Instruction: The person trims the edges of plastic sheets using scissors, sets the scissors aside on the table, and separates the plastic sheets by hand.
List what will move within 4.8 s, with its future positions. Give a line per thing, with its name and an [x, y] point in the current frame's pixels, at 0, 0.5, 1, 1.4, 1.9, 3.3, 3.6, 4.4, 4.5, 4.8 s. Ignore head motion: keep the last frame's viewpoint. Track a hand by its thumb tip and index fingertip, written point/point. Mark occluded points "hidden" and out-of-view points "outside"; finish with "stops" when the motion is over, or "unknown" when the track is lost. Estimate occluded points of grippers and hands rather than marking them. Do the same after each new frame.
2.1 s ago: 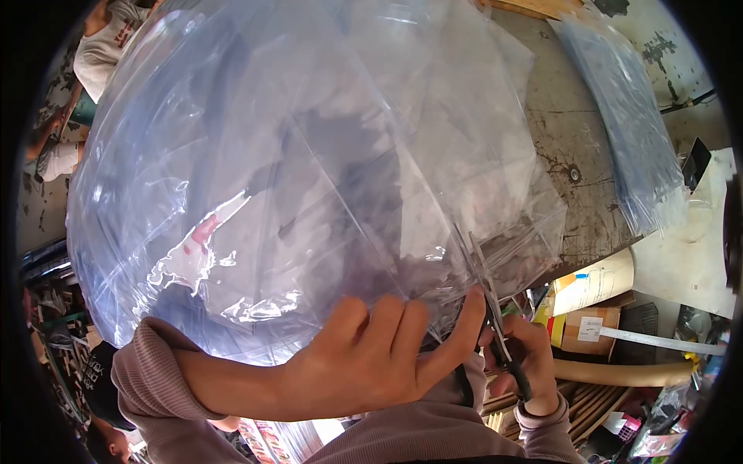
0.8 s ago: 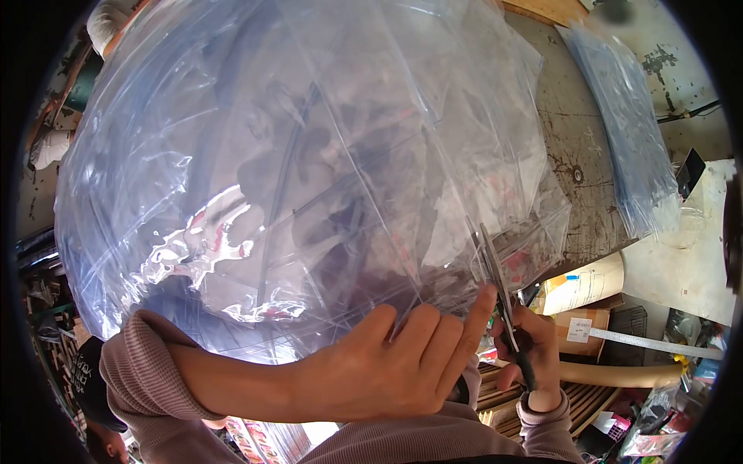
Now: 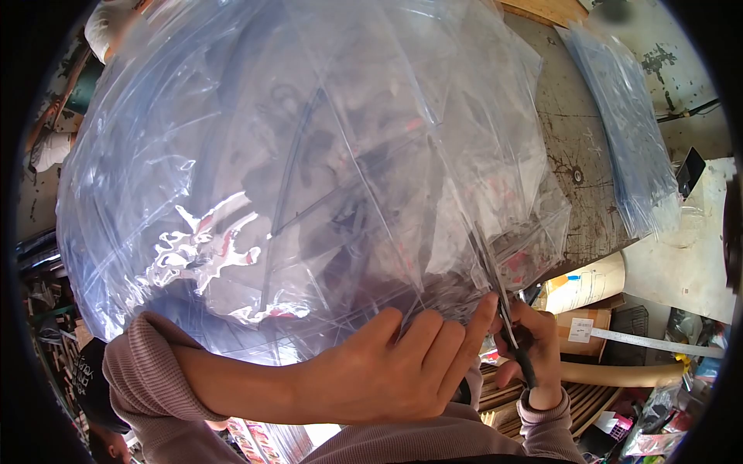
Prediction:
black-handled scissors: [504, 306] [592, 235] [573, 292] [533, 319] [581, 200] [575, 182] stops
clear plastic sheet bag with handles: [316, 186] [300, 168] [283, 165] [296, 179] [311, 161] [267, 206] [270, 220] [320, 211] [340, 192] [631, 161]
left hand: [415, 348]/[479, 303] [415, 349]/[485, 316] [431, 365]/[480, 322] [465, 303]/[484, 282] [473, 285]/[481, 286] unknown
right hand: [494, 391]/[493, 326] [556, 287]/[592, 241] [522, 352]/[551, 301] [492, 384]/[504, 339] [572, 249]/[603, 219] [473, 324]/[498, 307] [461, 301]/[482, 274] [498, 344]/[517, 321] [540, 327]/[561, 306] [718, 216]/[714, 207]

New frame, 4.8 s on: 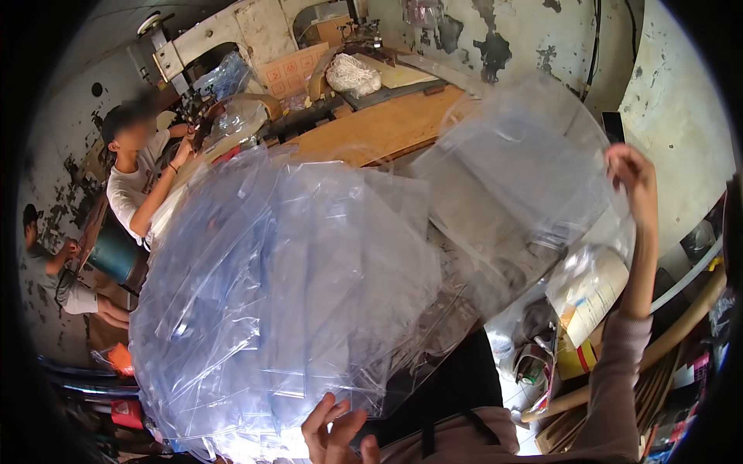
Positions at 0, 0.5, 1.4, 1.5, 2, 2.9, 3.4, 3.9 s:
clear plastic sheet bag with handles: [528, 197] [526, 173] stops
left hand: [374, 436]/[353, 410] [325, 442]/[311, 421] [332, 433]/[315, 412] [332, 432]/[314, 411] [330, 428]/[311, 407] [326, 418]/[305, 397] [325, 415]/[301, 393] [321, 421]/[295, 398]
right hand: [611, 161]/[604, 159] [525, 258]/[529, 248] [435, 355]/[434, 351] [432, 357]/[432, 352] [430, 354]/[431, 349] [423, 349]/[429, 344] stops

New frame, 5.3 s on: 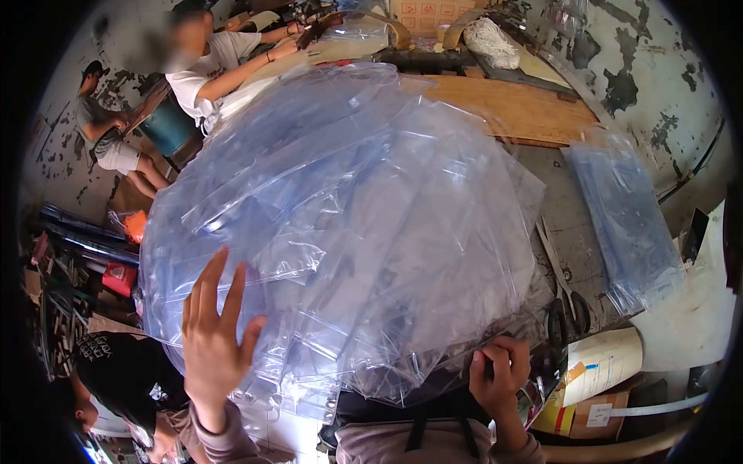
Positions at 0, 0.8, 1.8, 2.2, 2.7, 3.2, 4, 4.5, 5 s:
clear plastic sheet bag with handles: [284, 220] [316, 216] [386, 245] [395, 240] [393, 242] [389, 239] [379, 238] [352, 245] [356, 244]
left hand: [257, 314]/[243, 275] [353, 379]/[365, 338] [485, 370]/[463, 343] [491, 371]/[459, 357] [489, 369]/[462, 357] [490, 369]/[463, 357] [494, 367]/[467, 358] [501, 361]/[475, 353] [498, 357]/[478, 353]
right hand: [476, 352]/[483, 351] [475, 352]/[483, 351] [499, 348]/[496, 348] [502, 346]/[498, 345] [496, 361]/[501, 351] [501, 352]/[498, 353] [496, 354]/[497, 354] [519, 371]/[529, 345] [511, 352]/[521, 319]

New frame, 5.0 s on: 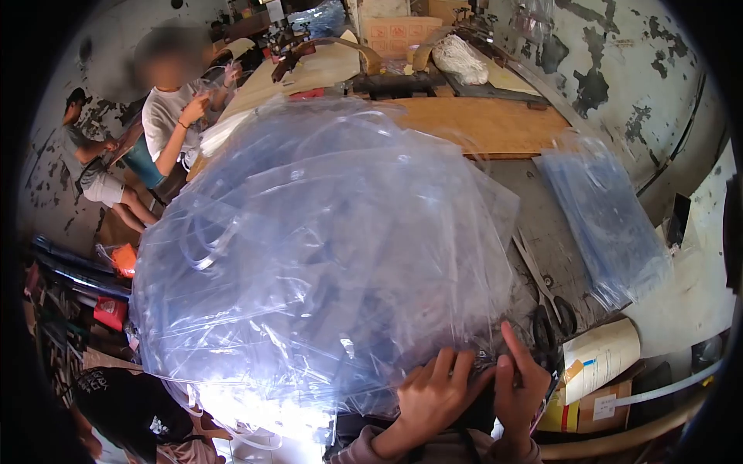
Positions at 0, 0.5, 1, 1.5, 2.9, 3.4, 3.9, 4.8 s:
black-handled scissors: [542, 288] [542, 288] [543, 293] [549, 304] [495, 375] stops
clear plastic sheet bag with handles: [339, 273] [363, 274] [366, 272] [325, 279] [374, 278] [375, 283] stops
right hand: [497, 360]/[503, 329] [556, 333]/[573, 310] [545, 325]/[560, 299] [550, 343]/[563, 314] [472, 419]/[488, 393] [479, 421]/[492, 390] [471, 417]/[493, 386] [483, 422]/[486, 389]

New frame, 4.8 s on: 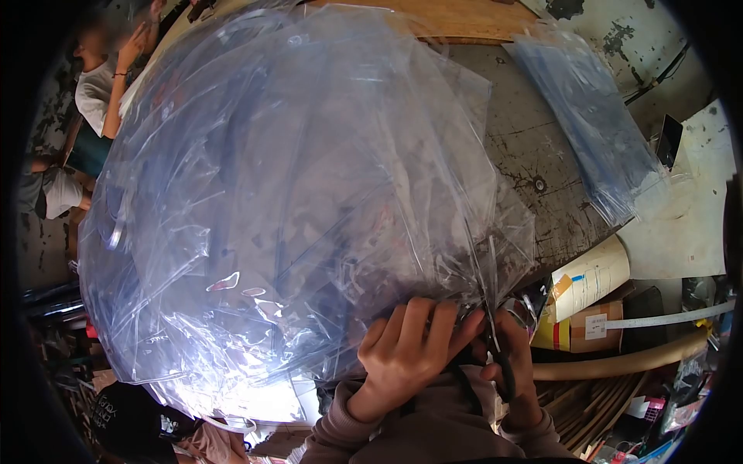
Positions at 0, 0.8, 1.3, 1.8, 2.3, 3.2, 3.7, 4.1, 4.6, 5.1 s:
black-handled scissors: [489, 316] [487, 310] [487, 308] [485, 313] [485, 310] [484, 311] [483, 309] [485, 307] [490, 307] [515, 298]
left hand: [469, 312]/[442, 319] [469, 311]/[439, 317] [466, 310]/[441, 317] [462, 309]/[442, 307] [462, 308]/[462, 279] [459, 310]/[460, 285] [458, 308]/[466, 283] [458, 307]/[467, 282] [460, 307]/[466, 282] [443, 324]/[444, 302]
right hand: [478, 381]/[476, 328] [478, 379]/[475, 325] [473, 375]/[480, 329] [478, 382]/[473, 331] [472, 376]/[477, 325] [463, 372]/[472, 322] [460, 372]/[473, 323] [466, 366]/[479, 322] [474, 372]/[486, 323] [487, 341]/[513, 299]

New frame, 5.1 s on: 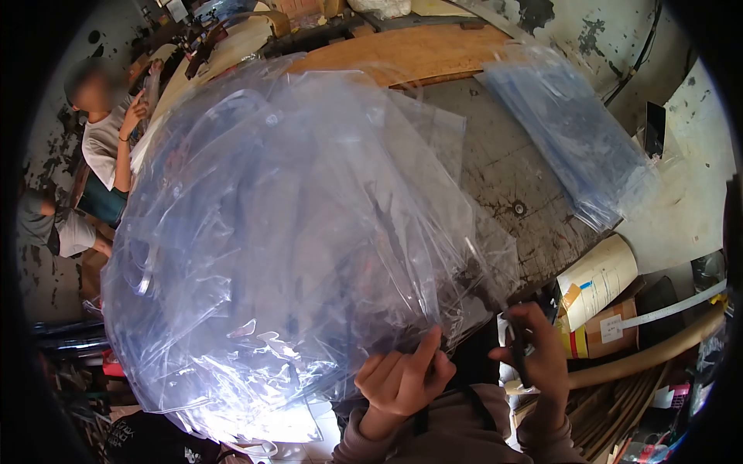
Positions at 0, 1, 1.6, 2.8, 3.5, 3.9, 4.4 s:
black-handled scissors: [506, 316] [511, 225] stops
clear plastic sheet bag with handles: [304, 249] [306, 241] [308, 241] [310, 235] [313, 239] [296, 259] [320, 257]
left hand: [436, 346]/[433, 326] [437, 354]/[437, 338] [439, 351]/[443, 336] [433, 360]/[427, 356] [420, 365]/[417, 364] [425, 382]/[428, 376] [296, 400]/[250, 387]
right hand: [484, 358]/[507, 317] [518, 280]/[524, 246] [466, 335]/[456, 318] [465, 253]/[481, 243] [465, 319]/[459, 308] [425, 337]/[424, 303] [461, 292]/[477, 251]

